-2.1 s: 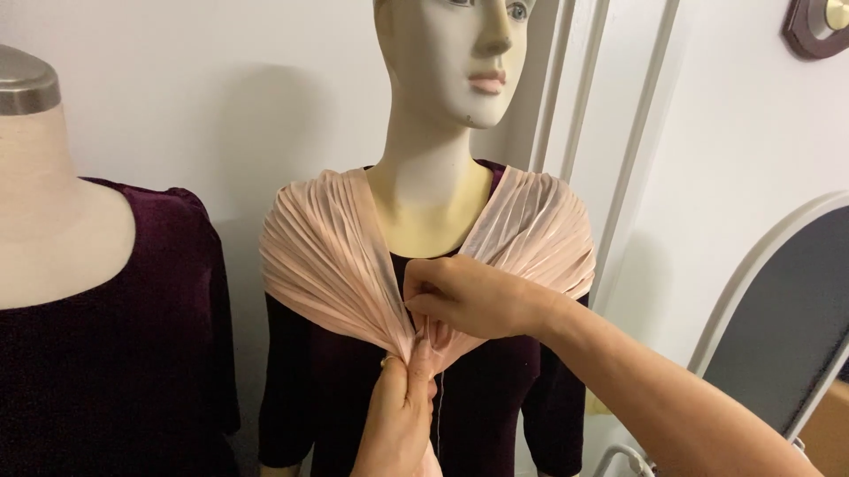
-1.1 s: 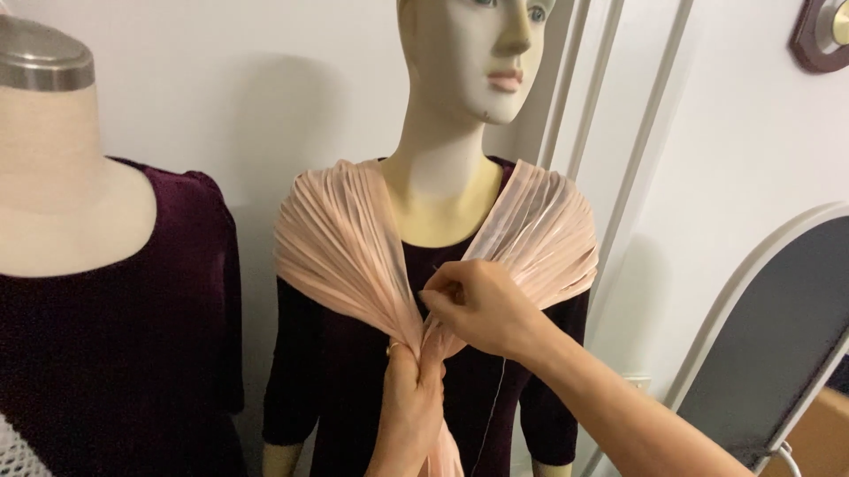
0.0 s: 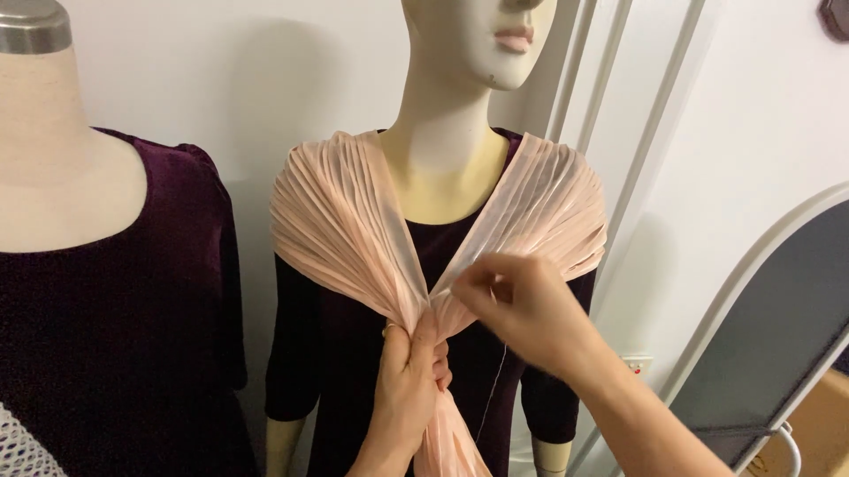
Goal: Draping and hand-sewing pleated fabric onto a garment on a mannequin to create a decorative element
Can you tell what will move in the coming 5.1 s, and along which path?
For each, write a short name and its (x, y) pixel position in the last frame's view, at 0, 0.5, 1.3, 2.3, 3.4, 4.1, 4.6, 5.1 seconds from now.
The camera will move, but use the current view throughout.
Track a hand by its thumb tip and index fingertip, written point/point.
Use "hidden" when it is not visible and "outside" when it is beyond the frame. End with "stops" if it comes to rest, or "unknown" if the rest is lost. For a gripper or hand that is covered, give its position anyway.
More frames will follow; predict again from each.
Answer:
needle with white thread: (462, 281) (449, 299) hidden (483, 261) (443, 297) (468, 289) (461, 319) (442, 311)
left hand: (428, 312)/(425, 341) (429, 319)/(425, 338) (432, 316)/(428, 310) (440, 331)/(425, 346) (443, 328)/(423, 339) stops
right hand: (460, 289)/(452, 300) (464, 311)/(449, 320) (429, 312)/(400, 298) (520, 283)/(469, 248) (455, 300)/(449, 315) (503, 302)/(457, 295) (474, 322)/(468, 324) (452, 312)/(440, 317)

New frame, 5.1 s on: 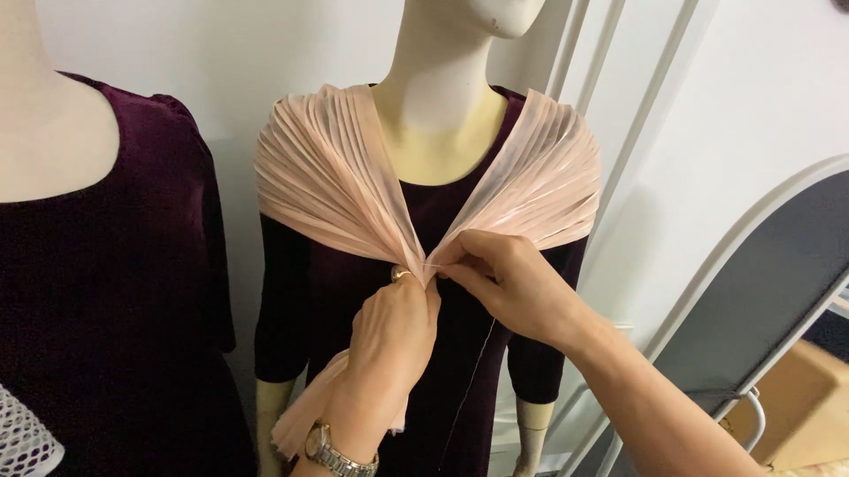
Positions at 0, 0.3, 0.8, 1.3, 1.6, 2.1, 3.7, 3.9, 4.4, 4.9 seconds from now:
needle with white thread: (435, 266) (431, 255) (410, 260) (431, 232) (456, 235) (477, 254) hidden hidden hidden hidden
left hand: (433, 281)/(414, 298) (430, 283)/(414, 297) (424, 278)/(437, 299) (426, 278)/(422, 307) (414, 266)/(425, 303) (415, 275)/(410, 303) (416, 277)/(405, 303) (415, 274)/(408, 301) (415, 282)/(406, 297) (391, 268)/(409, 270)
right hand: (445, 267)/(433, 273) (444, 258)/(435, 268) (428, 254)/(426, 270) (448, 231)/(436, 248) (469, 241)/(468, 257) (483, 264)/(476, 245) (499, 314)/(465, 324) (458, 274)/(459, 311) (412, 249)/(428, 289) (411, 256)/(418, 285)

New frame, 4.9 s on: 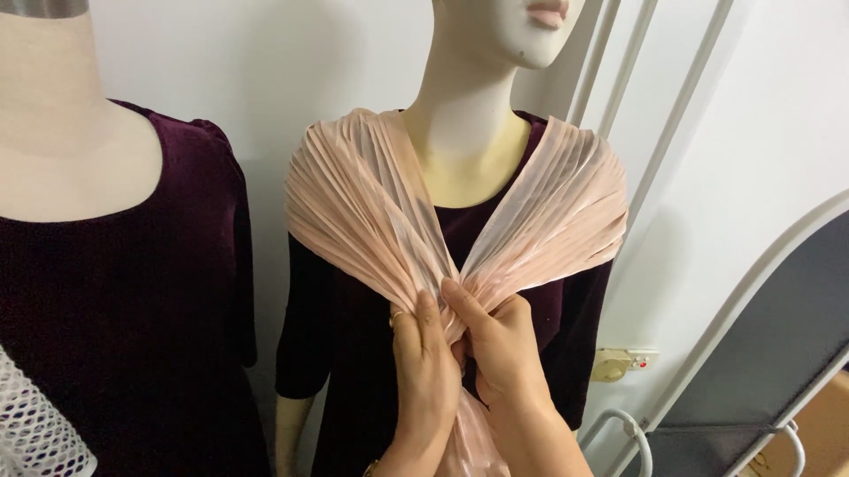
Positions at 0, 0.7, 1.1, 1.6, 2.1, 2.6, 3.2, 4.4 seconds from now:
left hand: (423, 294)/(439, 296) (439, 308)/(431, 296) (431, 297)/(427, 289) (420, 294)/(417, 282) (454, 310)/(428, 297) (435, 322)/(440, 332) (444, 327)/(438, 310) (426, 277)/(438, 310)
right hand: (443, 282)/(450, 312) (437, 289)/(445, 317) (438, 289)/(436, 309) (433, 291)/(440, 318) (438, 291)/(438, 317) (441, 290)/(437, 313) (439, 290)/(422, 322) (435, 296)/(437, 325)

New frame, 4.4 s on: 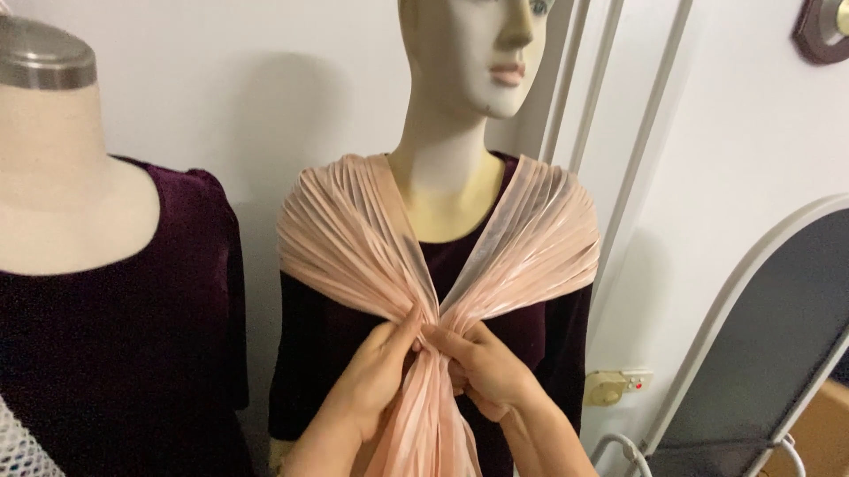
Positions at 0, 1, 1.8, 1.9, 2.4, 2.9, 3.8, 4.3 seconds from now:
needle with white thread: hidden hidden hidden hidden hidden (468, 335) (451, 328) (450, 323)
left hand: (415, 309)/(429, 340) (470, 330)/(458, 358) (445, 322)/(450, 341) (447, 322)/(443, 344) (448, 334)/(441, 357) stops
right hand: (425, 327)/(428, 355) (441, 381)/(438, 376) (600, 406)/(558, 390) unknown

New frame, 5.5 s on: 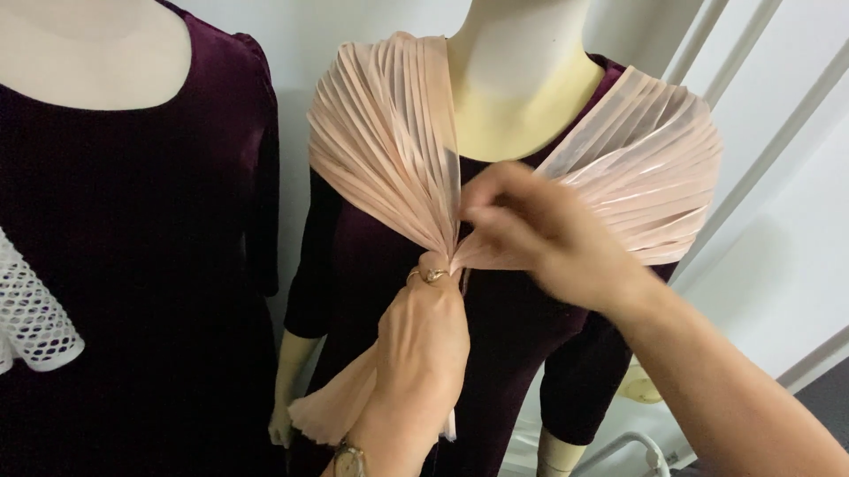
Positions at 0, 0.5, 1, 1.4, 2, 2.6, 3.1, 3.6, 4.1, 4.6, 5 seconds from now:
needle with white thread: (464, 220) (466, 267) (463, 266) (453, 264) (451, 264) (445, 260) stops
right hand: (475, 212)/(473, 221) (488, 275)/(471, 272) (488, 273)/(471, 272) (473, 264)/(461, 267) (466, 260)/(464, 270) (460, 255)/(455, 264) (459, 254)/(454, 265) (455, 257)/(452, 267) (448, 256)/(448, 265) (454, 258)/(453, 266) (448, 262)/(447, 267)

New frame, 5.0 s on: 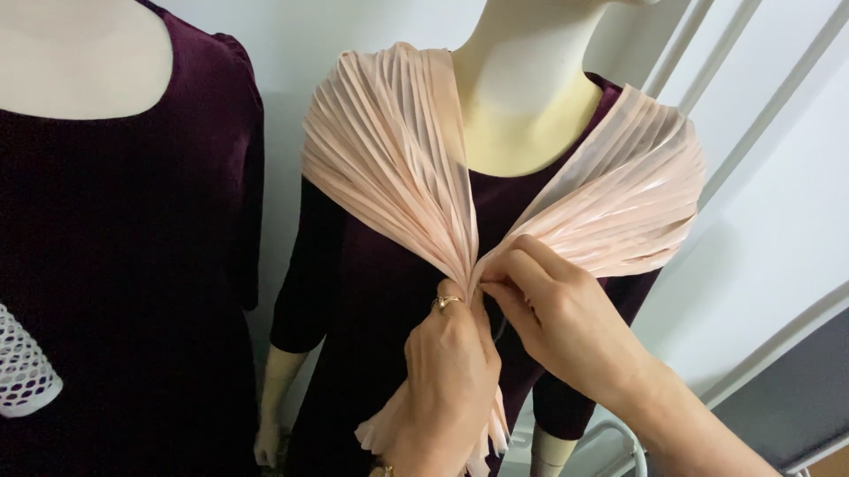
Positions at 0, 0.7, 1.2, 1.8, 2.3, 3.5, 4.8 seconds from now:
needle with white thread: (479, 284) (510, 287) (511, 284) (520, 289) (516, 297) (416, 261) (480, 257)
right hand: (489, 283)/(487, 287) (533, 286)/(527, 294) (524, 286)/(508, 282) (545, 290)/(548, 305) (545, 302)/(547, 317) (437, 269)/(440, 266) (483, 262)/(485, 262)

